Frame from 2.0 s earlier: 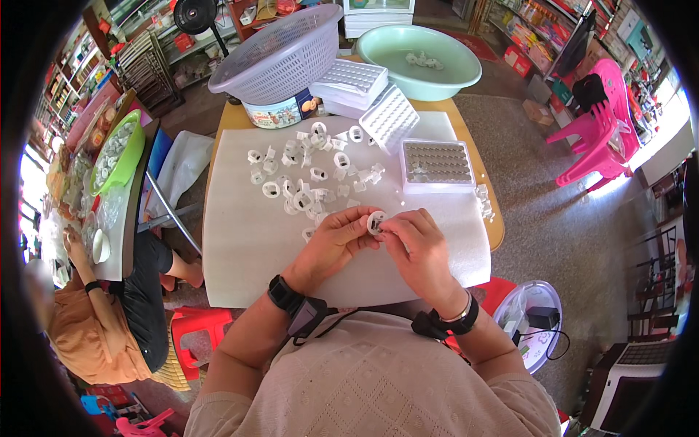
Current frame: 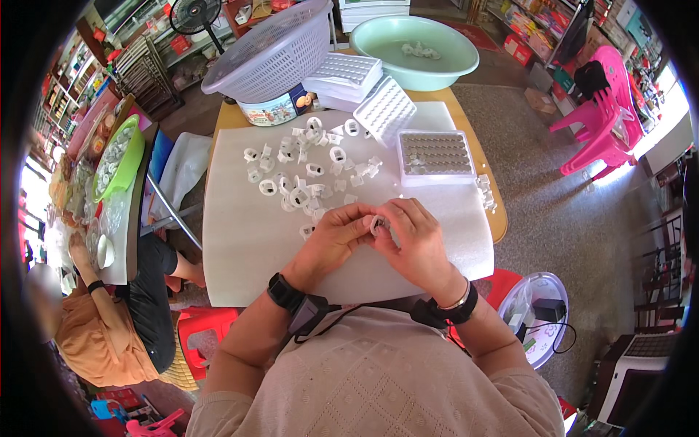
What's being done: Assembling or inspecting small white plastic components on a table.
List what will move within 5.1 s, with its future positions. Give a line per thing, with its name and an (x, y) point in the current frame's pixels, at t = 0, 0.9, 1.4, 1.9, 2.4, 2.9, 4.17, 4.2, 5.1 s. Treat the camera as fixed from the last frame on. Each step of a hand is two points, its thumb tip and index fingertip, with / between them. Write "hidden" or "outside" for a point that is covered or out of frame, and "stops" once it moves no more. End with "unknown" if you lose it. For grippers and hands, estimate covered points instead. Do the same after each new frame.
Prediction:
round white plastic housing: (378, 225) (374, 223) (387, 213) (339, 188) (345, 192) (362, 205) (373, 211) (374, 211) (381, 224)
bunch of small white plastic covers: (367, 169) (367, 169) (367, 169) (368, 169) (377, 231) (396, 225) stops
small white plastic cover: hidden hidden hidden hidden hidden hidden (428, 235) (428, 234) (386, 225)
left hand: (367, 215)/(382, 212) (369, 215)/(383, 210) (371, 210)/(388, 206) (327, 192)/(341, 187) (328, 196)/(344, 185) (346, 205)/(362, 194) (359, 211)/(376, 202) (360, 212)/(377, 202) (372, 224)/(388, 215)
right hand: (386, 228)/(383, 211) (380, 235)/(375, 210) (399, 210)/(397, 208) (372, 204)/(359, 185) (390, 242)/(375, 220) (429, 219)/(428, 207) (435, 240)/(438, 238) (436, 240)/(440, 237) (399, 229)/(398, 223)

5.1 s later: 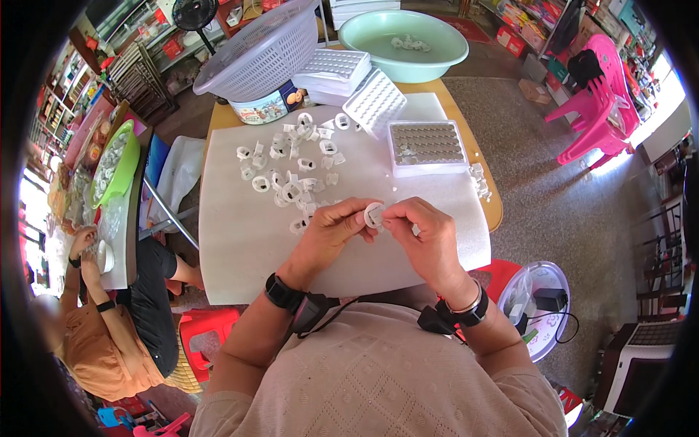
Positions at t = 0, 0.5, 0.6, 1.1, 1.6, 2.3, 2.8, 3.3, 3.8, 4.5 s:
round white plastic housing: (374, 215) (375, 215) (374, 215) (371, 216) (376, 216) (374, 205) (370, 212) (373, 209) (415, 27) hidden
left hand: (364, 216)/(380, 207) (368, 218)/(382, 208) (367, 218)/(382, 207) (364, 216)/(380, 206) (368, 216)/(381, 205) (367, 210)/(369, 201) (361, 214)/(365, 208) (364, 211)/(364, 205) (378, 222)/(385, 215) (345, 127)/(344, 126)
right hand: (392, 220)/(390, 214) (392, 221)/(390, 216) (390, 220)/(389, 215) (388, 223)/(387, 217) (382, 224)/(383, 215) (382, 211)/(386, 207) (379, 216)/(383, 213) (383, 216)/(383, 209) (430, 60)/(431, 40) (423, 198)/(415, 193)

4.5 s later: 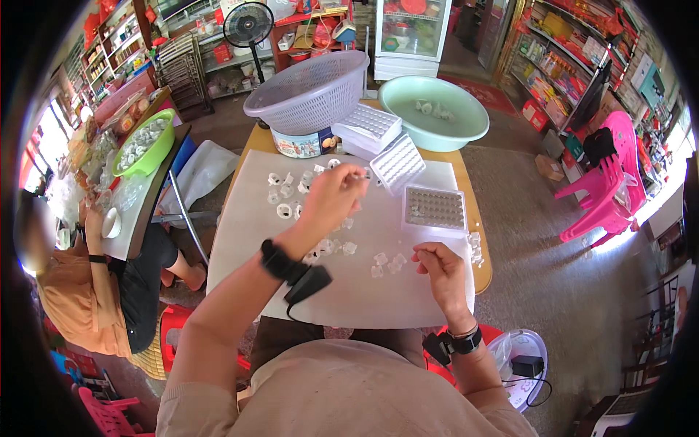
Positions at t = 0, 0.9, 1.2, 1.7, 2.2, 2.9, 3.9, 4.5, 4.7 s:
empty white plastic battery tray: (398, 164) (396, 150) (370, 125) (371, 121) (373, 117) (377, 118) (372, 116) (361, 95) (369, 105)
left hand: (367, 181)/(365, 180) (377, 184)/(383, 175) (380, 147)/(384, 137) (353, 148)/(358, 130) (366, 143)/(366, 138) (376, 141)/(375, 135) (382, 147)/(378, 128) (349, 157)/(349, 139) (319, 145)/(314, 125)
right hand: (421, 254)/(415, 250) (417, 264)/(413, 258) (418, 266)/(414, 262) stops

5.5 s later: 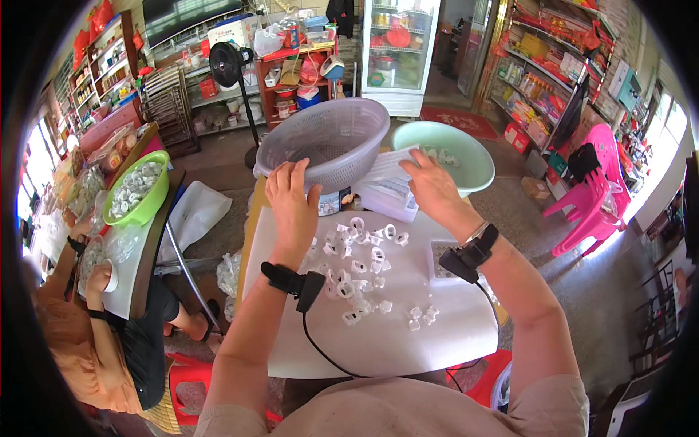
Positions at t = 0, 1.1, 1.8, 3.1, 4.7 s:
round white plastic housing: (352, 317) (352, 317) (352, 317) (410, 317) (409, 308)
left hand: (316, 188)/(304, 160) (315, 182)/(312, 166) (337, 270)/(335, 257) (399, 320)/(404, 302) (398, 305)/(408, 298)
right hand: (418, 180)/(407, 164) (416, 198)/(404, 182) (423, 310)/(418, 303) (418, 319)/(416, 311) (459, 273)/(459, 270)

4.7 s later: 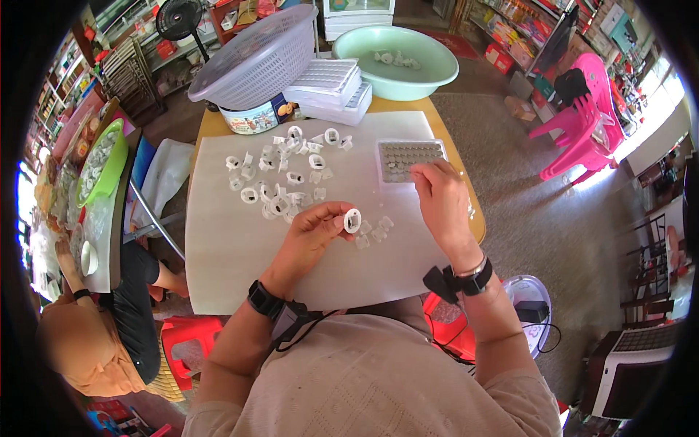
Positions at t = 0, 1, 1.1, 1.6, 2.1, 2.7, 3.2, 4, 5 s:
round white plastic housing: (353, 221) (352, 224) (355, 227) (358, 229) (351, 220) (356, 228) (359, 237) (360, 229) (357, 226)
silver button battery: (411, 169) (357, 224) (357, 227) (358, 230) (351, 221) hidden hidden hidden hidden
silver button battery: hidden hidden hidden (418, 171) (383, 204) (360, 227) (362, 236) hidden hidden
left hand: (341, 218)/(354, 210) (343, 220)/(359, 207) (349, 224)/(363, 209) (347, 227)/(362, 218) (340, 217)/(356, 208) (352, 224)/(361, 201) (356, 229)/(367, 214) (352, 221)/(364, 211) (347, 216)/(361, 212)
right hand: (417, 179)/(416, 175) (365, 222)/(365, 215) (362, 224)/(363, 215) (424, 174)/(424, 172) (392, 204)/(392, 200) (370, 230)/(366, 221) (370, 241)/(366, 226) (365, 232)/(362, 212) (364, 231)/(359, 213)

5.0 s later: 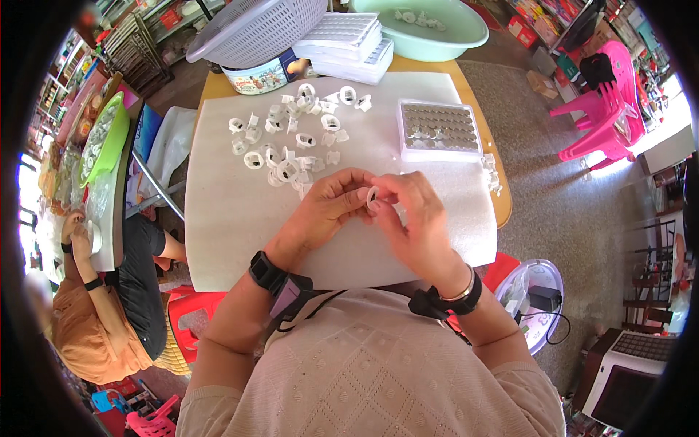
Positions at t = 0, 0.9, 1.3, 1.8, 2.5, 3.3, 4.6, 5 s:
round white plastic housing: (374, 199) (365, 182) (369, 187) (372, 191) (377, 194) (380, 199) (382, 195) (376, 197)
small white plastic cover: hidden hidden hidden hidden (422, 193) (383, 202) (382, 197) hidden
left hand: (363, 186)/(378, 181) (345, 173)/(369, 174) (350, 177)/(372, 178) (353, 182)/(373, 180) (359, 187)/(379, 183) (363, 191)/(383, 187) (376, 202)/(381, 185) (370, 206)/(373, 193)
right hand: (381, 205)/(377, 184) (422, 204)/(419, 191) (433, 195)/(431, 188) (432, 197)/(433, 191) (437, 200)/(431, 193) (400, 209)/(398, 199) (393, 201)/(396, 190) (389, 204)/(393, 194)

